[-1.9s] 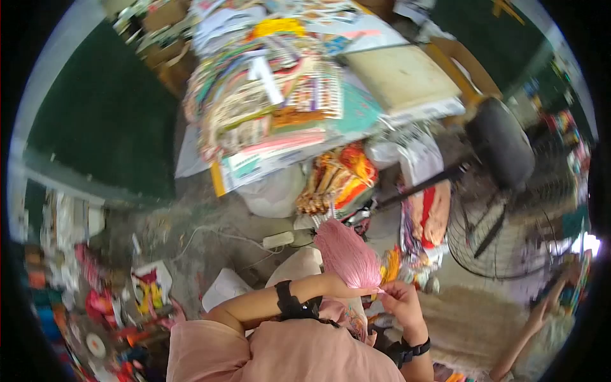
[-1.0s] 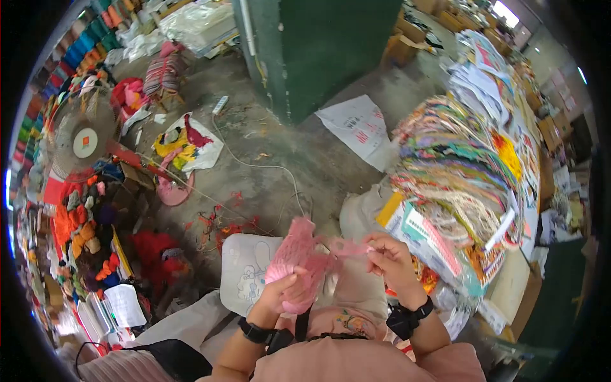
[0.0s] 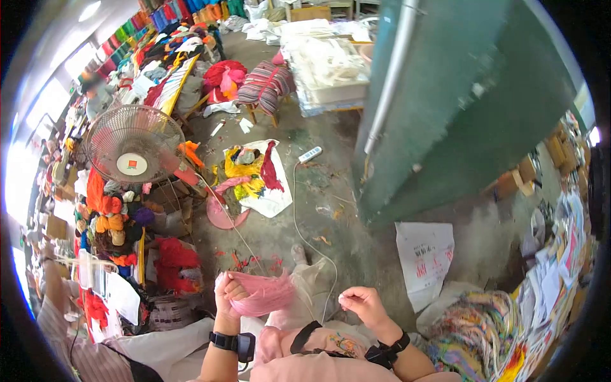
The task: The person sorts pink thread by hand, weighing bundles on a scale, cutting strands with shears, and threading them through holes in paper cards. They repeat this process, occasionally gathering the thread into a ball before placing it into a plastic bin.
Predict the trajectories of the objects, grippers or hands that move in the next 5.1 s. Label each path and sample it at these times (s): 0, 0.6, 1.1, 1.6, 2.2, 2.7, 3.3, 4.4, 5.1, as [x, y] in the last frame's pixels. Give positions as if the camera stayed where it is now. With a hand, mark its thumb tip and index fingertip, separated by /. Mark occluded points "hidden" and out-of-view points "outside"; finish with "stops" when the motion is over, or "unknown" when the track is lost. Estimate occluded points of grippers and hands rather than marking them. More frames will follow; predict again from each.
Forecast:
large pink thread skein: [258, 293] [213, 155] [214, 91] [196, 61] [149, 60] [134, 69] [154, 101] stops
small pink thread bundle: [276, 238] [219, 105] [211, 65] [223, 47] [184, 46] [163, 36] [160, 77] [158, 81] [159, 84]
white and purple punched card: hidden hidden hidden hidden hidden [148, 61] [168, 87] stops
left hand: [225, 274]/[229, 276] [212, 151]/[212, 148] [211, 89]/[212, 86] [182, 66]/[183, 62] [137, 66]/[139, 61] [122, 72]/[124, 70] [161, 92]/[162, 93] [157, 94]/[157, 95] [160, 95]/[162, 96]
right hand: [342, 301]/[340, 300] [230, 100]/[229, 102] [221, 57]/[220, 58] [228, 44]/[227, 45] [188, 36]/[187, 37] [157, 43]/[157, 44] [162, 90]/[161, 90] stops

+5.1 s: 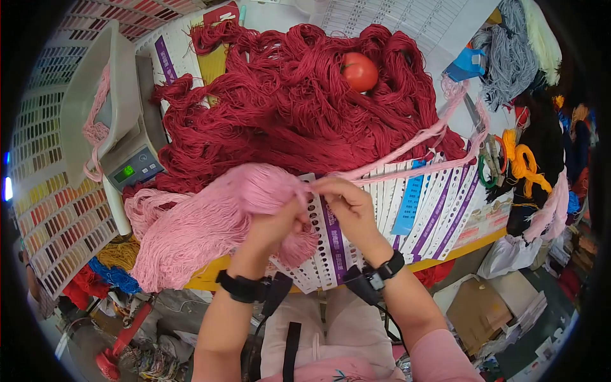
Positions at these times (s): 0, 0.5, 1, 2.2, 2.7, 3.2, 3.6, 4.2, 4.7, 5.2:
large pink thread skein: [234, 210] [231, 221] [218, 218] [194, 294] [206, 275] [196, 248] [252, 217] [250, 211] [249, 209] [262, 209]
small pink thread bundle: [411, 153] [366, 156] [288, 204] [236, 192] stops
small pink thread bundle: hidden hidden hidden hidden [331, 249] [484, 155] [458, 156] [440, 161] [435, 165] [432, 165]
white and purple punched card: [327, 234] [331, 243] [322, 244] [331, 249] stops
white and purple punched card: hidden hidden hidden hidden hidden [356, 236] [360, 240] [346, 246] [349, 245] [345, 232]
left hand: [299, 201]/[305, 200] [227, 207]/[235, 204] [261, 220]/[265, 211] [209, 307]/[227, 316] [185, 292]/[202, 294] [235, 238]/[245, 225] [345, 200]/[342, 205] [321, 198]/[322, 206] [303, 198]/[305, 201] [328, 199]/[332, 195]
right hand: [327, 204]/[320, 192] [321, 204]/[319, 196] [312, 204]/[307, 198] [293, 280]/[272, 273] [417, 229]/[402, 219] [421, 198]/[419, 191] [362, 189]/[370, 180] [330, 220]/[333, 189] [335, 213]/[340, 185] [345, 197]/[346, 178]

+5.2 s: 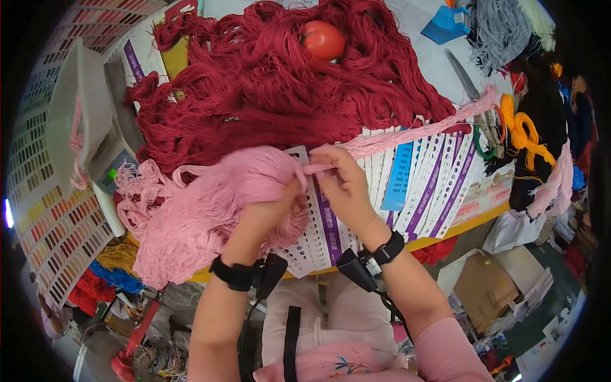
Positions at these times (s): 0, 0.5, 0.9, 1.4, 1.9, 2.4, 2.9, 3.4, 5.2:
large pink thread skein: [234, 196] [209, 210] [182, 219] [165, 216] [162, 279] [176, 276] [177, 273] [183, 281] [164, 245]
small pink thread bundle: [415, 135] [315, 158] [246, 180] [224, 202] [200, 182] stops
white and purple punched card: [321, 215] [329, 227] [324, 224] [322, 227] [316, 229] stops
left hand: [302, 179]/[308, 175] [172, 189]/[183, 189] [229, 210]/[229, 186] [151, 217]/[163, 215] [166, 312]/[198, 323] [167, 303]/[197, 325] [174, 304]/[203, 324] [199, 314]/[224, 331] [116, 259]/[111, 253]
right hand: [320, 176]/[319, 156] [311, 178]/[308, 173] [302, 184]/[297, 176] [292, 184]/[287, 162] [296, 218]/[288, 202] [253, 268]/[237, 257] [267, 259]/[261, 254] [258, 301]/[244, 293] [532, 185]/[526, 194]

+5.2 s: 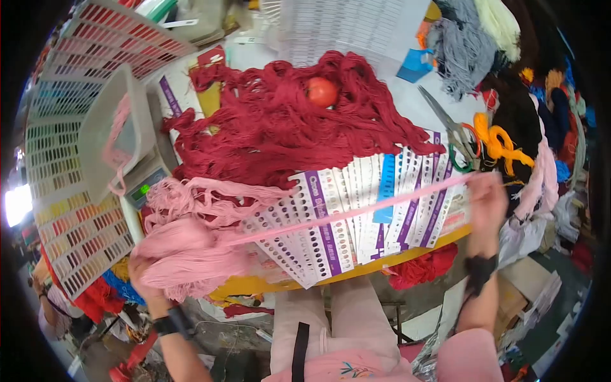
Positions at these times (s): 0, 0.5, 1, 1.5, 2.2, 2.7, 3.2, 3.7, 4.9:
large pink thread skein: [186, 256] [254, 216] [252, 206] [257, 202] [261, 209] [256, 203] [244, 208] [208, 231] [125, 360]
small pink thread bundle: [368, 208] [422, 157] [406, 159] [403, 161] [399, 169] [331, 167] [293, 193] [248, 206] [125, 275]
white and purple punched card: [339, 220] [342, 223] [329, 227] [343, 234] [335, 226] [340, 224] [338, 226] [327, 226] [214, 306]
left hand: [139, 263]/[135, 257] [331, 190]/[332, 187] [312, 194]/[312, 198] [307, 188]/[306, 193] [321, 193]/[324, 192] [246, 187]/[257, 193] [274, 209]/[273, 198] [179, 220]/[187, 222] [127, 360]/[130, 367]
right hand: [499, 182]/[494, 190] [351, 180]/[352, 175] [325, 204]/[326, 180] [331, 198]/[332, 179] [336, 187]/[334, 172] [330, 190]/[327, 184] [322, 190]/[319, 186] [317, 196]/[314, 176] [127, 266]/[118, 256]

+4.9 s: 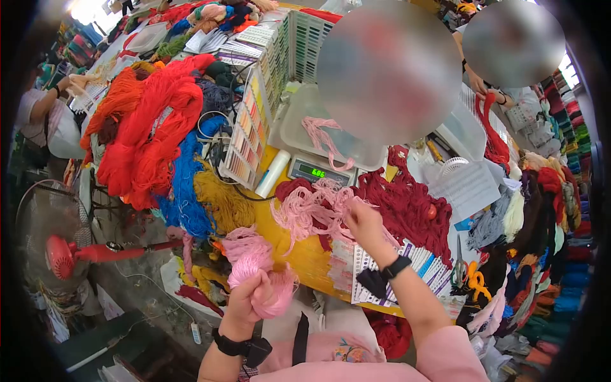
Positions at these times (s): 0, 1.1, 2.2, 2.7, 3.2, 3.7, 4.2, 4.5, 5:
large pink thread skein: [256, 272] [250, 287] [242, 286] [167, 281] [151, 298] [193, 285] [202, 271] [211, 262] [217, 259]
small pink thread bundle: hidden hidden [323, 276] [393, 223] [396, 208] [386, 126] [340, 131] stops
left hand: [256, 274]/[263, 282] [256, 277]/[274, 277] [214, 265]/[212, 281] [129, 288]/[131, 291] [128, 309]/[120, 306] [162, 293]/[161, 299] [193, 274]/[196, 281] [211, 263]/[206, 279] [228, 262]/[235, 269]
right hand: [347, 214]/[348, 205] [297, 297]/[295, 290] [351, 284]/[346, 293] [500, 190]/[499, 196] [447, 179]/[447, 186] [489, 53]/[480, 54] [336, 185]/[335, 173] outside outside

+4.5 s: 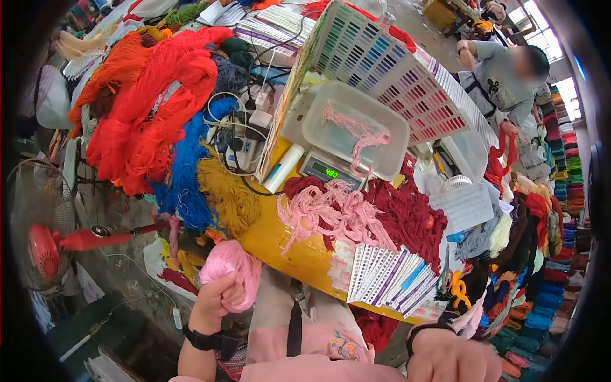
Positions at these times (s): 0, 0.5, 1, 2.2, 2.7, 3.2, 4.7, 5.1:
large pink thread skein: [231, 272] [244, 273] [272, 272] [278, 286] [189, 271] [199, 285] [232, 277] [256, 303]
small pink thread bundle: [361, 136] [361, 136] [361, 136] [361, 136] [361, 136] [361, 136] [293, 206] [295, 252]
few loose pink strands: hidden hidden hidden [335, 290] [418, 255] [452, 148] hidden hidden
left hand: [231, 273]/[227, 292] [257, 277]/[265, 284] [285, 267]/[313, 253] [266, 271]/[272, 289] [167, 284]/[167, 292] [172, 298]/[173, 302] [218, 271]/[225, 284] [248, 289]/[255, 301]
right hand: outside outside [301, 276]/[299, 275] [371, 287]/[366, 288] [450, 236]/[441, 241] [516, 116]/[510, 112] [293, 305]/[291, 303] [300, 291]/[297, 283]

